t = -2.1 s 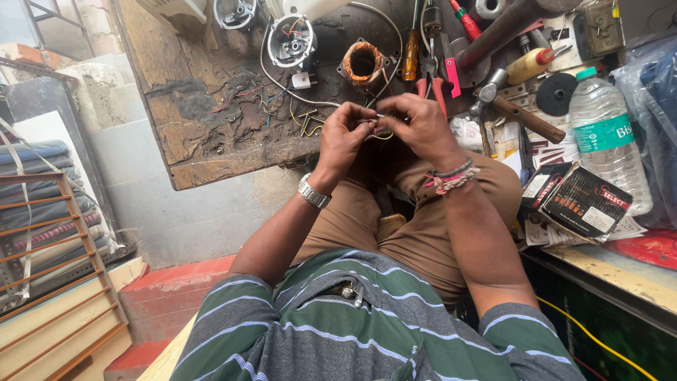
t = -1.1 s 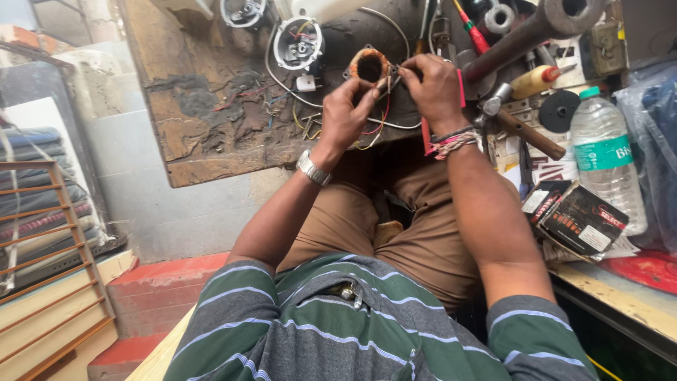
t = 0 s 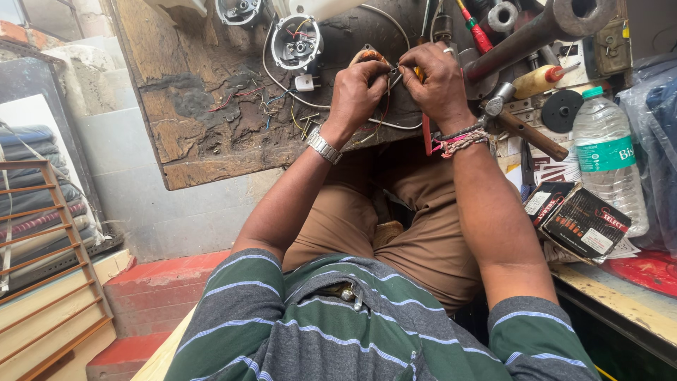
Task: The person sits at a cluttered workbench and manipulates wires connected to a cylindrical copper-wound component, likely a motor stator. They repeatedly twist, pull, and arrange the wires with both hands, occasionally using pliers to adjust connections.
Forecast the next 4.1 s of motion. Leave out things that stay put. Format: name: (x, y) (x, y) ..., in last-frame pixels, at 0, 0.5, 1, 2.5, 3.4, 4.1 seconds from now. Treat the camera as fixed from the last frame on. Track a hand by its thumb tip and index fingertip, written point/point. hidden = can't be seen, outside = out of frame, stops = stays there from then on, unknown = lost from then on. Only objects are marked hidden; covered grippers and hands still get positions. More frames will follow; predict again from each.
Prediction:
right hand: (401, 68)/(404, 64) (398, 63)/(399, 63) (400, 63)/(399, 65) (391, 57)/(386, 74) (391, 75)/(397, 74) (396, 70)/(387, 75)

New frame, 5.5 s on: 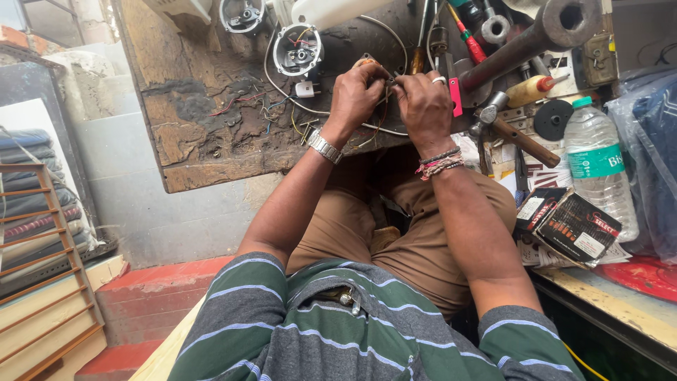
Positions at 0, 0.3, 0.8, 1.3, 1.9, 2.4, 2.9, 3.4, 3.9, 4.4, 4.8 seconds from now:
bunch of thin coloured lead wires: (385, 107) (386, 106) (387, 108) (387, 108) (387, 108) (384, 106) (387, 108) (385, 107) (382, 118) (372, 123) (370, 126)
left hand: (382, 77)/(386, 73) (382, 78)/(386, 73) (382, 79)/(386, 74) (383, 79)/(387, 75) (383, 79)/(387, 75) (381, 79)/(386, 74) (383, 80)/(387, 75) (382, 79)/(386, 74) (352, 86)/(359, 76) (352, 129)/(346, 123) (366, 135)/(366, 137)
right hand: (394, 90)/(400, 81) (397, 70)/(389, 84) (395, 80)/(389, 84) (397, 84)/(402, 83) (396, 87)/(402, 84) (397, 91)/(404, 79) (392, 89)/(406, 80) (392, 83)/(399, 79) (415, 91)/(424, 78) (388, 124)/(393, 119) (368, 152)/(370, 139)

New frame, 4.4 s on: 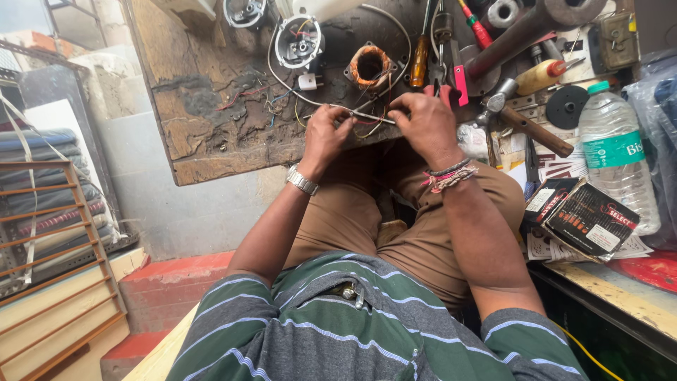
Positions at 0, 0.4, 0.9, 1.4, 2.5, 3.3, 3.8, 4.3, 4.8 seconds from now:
bunch of thin coloured lead wires: (373, 112) (370, 115) (382, 107) (376, 103) (381, 102) (383, 93) (385, 93) stops
white insulating sleeve: (355, 113) (366, 120) (379, 100) (386, 77) (389, 69) stops
left hand: (354, 118)/(348, 112) (367, 125)/(367, 126) (380, 96)/(376, 100) (381, 73)/(375, 78) (384, 77)/(379, 75) (377, 76)/(370, 78) (385, 77)/(374, 78) (387, 76)/(380, 78) (390, 85)/(383, 84)
right hand: (389, 113)/(395, 106) (370, 142)/(372, 128) (369, 143)/(372, 135) (357, 143)/(359, 132) (358, 141)/(362, 130) (393, 70)/(392, 61) (391, 71)/(388, 60) (391, 65)/(389, 72) (390, 61)/(389, 71)

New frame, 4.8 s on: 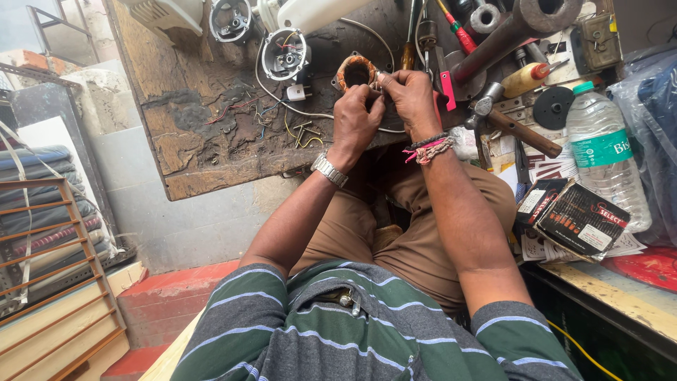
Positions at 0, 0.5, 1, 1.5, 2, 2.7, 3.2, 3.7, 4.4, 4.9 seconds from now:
bunch of thin coloured lead wires: (381, 107) (375, 109) (365, 123) (361, 126) (357, 133) (356, 127) (356, 129) (358, 125) (357, 123) (362, 121)
left hand: (381, 98)/(375, 98) (360, 98)/(354, 97) (323, 114)/(321, 109) (342, 145)/(339, 133) (351, 140)/(348, 136) (356, 141)/(352, 136) (353, 129)/(353, 129) (357, 130)/(355, 114) (352, 121)/(349, 123) (356, 121)/(357, 115)
right hand: (381, 76)/(381, 85) (386, 75)/(384, 72) (399, 86)/(395, 74) (394, 120)/(395, 112) (357, 146)/(359, 137) (356, 130)/(355, 128) (357, 135)/(357, 127) (365, 123)/(364, 121) (360, 127)/(360, 123) (365, 121)/(364, 117)

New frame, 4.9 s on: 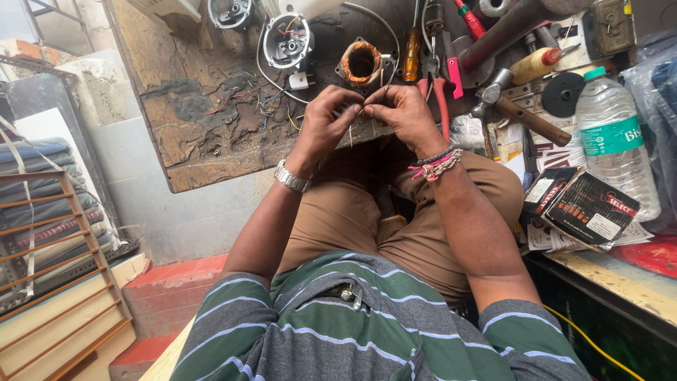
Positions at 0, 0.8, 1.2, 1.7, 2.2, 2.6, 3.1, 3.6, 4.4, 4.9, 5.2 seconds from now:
bunch of thin coloured lead wires: (363, 108) (357, 112) (359, 108) (355, 112) (356, 113) (355, 113) (361, 115) (350, 114) stops
left hand: (357, 108)/(358, 102) (353, 97)/(351, 120) (358, 111)/(356, 108) (351, 97)/(346, 124) (354, 103)/(348, 116) (340, 94)/(349, 107) (357, 114)/(358, 115) (330, 98)/(333, 97) (321, 104)/(323, 102) (315, 103)/(309, 91) (314, 111)/(306, 98)
right hand: (366, 109)/(365, 104) (365, 110)/(364, 107) (365, 110)/(364, 107) (362, 112)/(361, 109) (362, 111)/(361, 107) (362, 108)/(360, 106) (364, 101)/(367, 102) (356, 119)/(357, 104) (366, 122)/(358, 104) (360, 117)/(356, 107) (369, 108)/(369, 98)

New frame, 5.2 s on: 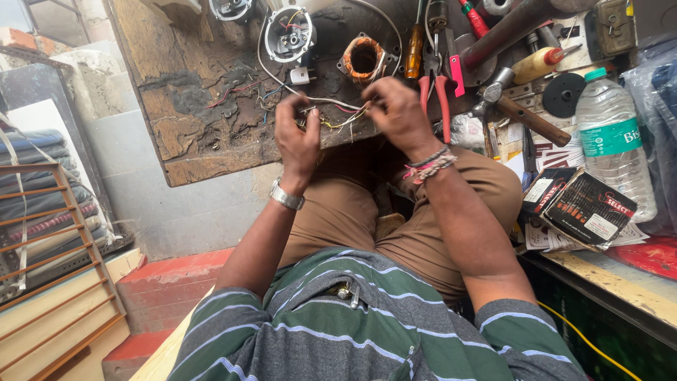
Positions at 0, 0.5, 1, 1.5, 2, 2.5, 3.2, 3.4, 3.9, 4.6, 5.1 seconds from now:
bunch of thin coloured lead wires: (351, 112) (359, 113) (357, 115) (355, 116) (365, 105) (366, 102) (364, 95) (365, 97) (370, 98) (379, 91) (371, 96)
left hand: (312, 109)/(304, 96) (351, 123)/(346, 123) (351, 128)/(347, 117) (287, 119)/(286, 118) (347, 108)/(342, 92) (347, 95)/(345, 89) (358, 102)/(358, 95) (361, 101)/(360, 94) (352, 97)/(349, 83) (372, 83)/(364, 82) (370, 82)/(364, 80)
right hand: (368, 106)/(368, 96) (364, 117)/(369, 124) (362, 113)/(363, 121) (363, 115)/(365, 123) (389, 96)/(389, 94) (375, 91)/(381, 79) (373, 82)/(377, 80) (371, 97)/(373, 85) (387, 81)/(395, 68) (387, 72)/(393, 70) (378, 81)/(386, 76)

